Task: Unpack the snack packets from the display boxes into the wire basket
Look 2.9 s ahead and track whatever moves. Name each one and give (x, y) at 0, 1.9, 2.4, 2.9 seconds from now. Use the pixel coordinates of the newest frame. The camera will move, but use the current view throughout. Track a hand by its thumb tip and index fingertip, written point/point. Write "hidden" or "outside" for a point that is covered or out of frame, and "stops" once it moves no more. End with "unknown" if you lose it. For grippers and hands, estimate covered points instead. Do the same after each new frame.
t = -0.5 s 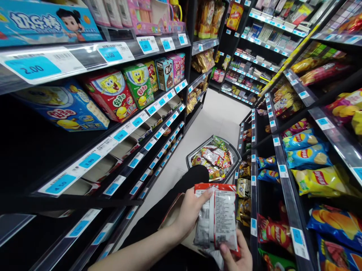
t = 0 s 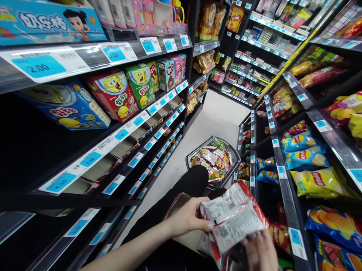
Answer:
red and white snack packet: (234, 218) (219, 225) (218, 231) (227, 223)
left hand: (218, 235)/(211, 217) (207, 216)/(204, 222) (191, 232)/(210, 211) (217, 241)/(216, 196)

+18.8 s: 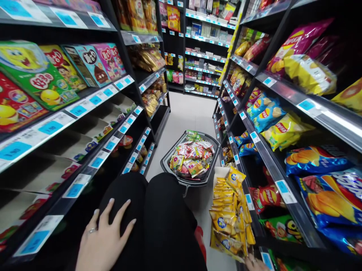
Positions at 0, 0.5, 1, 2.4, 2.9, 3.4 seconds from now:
display box of yellow packets: hidden hidden (159, 227) (122, 128) stops
yellow snack packet: hidden hidden (163, 185) (196, 178) (192, 185) (191, 204)
left hand: (128, 219)/(124, 203) (164, 154)/(172, 145) (112, 204)/(122, 212) (184, 188)/(178, 177) (180, 190)/(178, 182) (177, 223)/(188, 196)

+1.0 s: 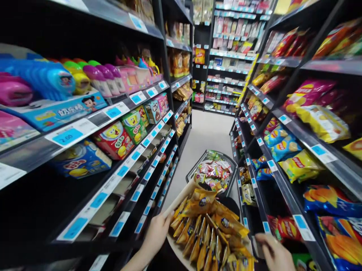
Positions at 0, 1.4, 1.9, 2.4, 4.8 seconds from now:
display box of yellow packets: (208, 232) (216, 189) stops
yellow snack packet: (201, 202) (232, 205) (230, 209) (228, 221) hidden
left hand: (175, 211)/(176, 217) (227, 211)/(220, 202) (223, 211)/(221, 206) (225, 230)/(225, 215) (213, 196)/(207, 206)

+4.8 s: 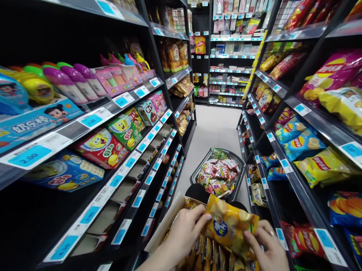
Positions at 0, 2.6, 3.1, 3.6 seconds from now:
yellow snack packet: hidden (224, 256) (224, 233) (214, 182)
left hand: (210, 214)/(203, 227) (201, 242)/(209, 237) (205, 224)/(196, 242) (198, 258)/(198, 238)

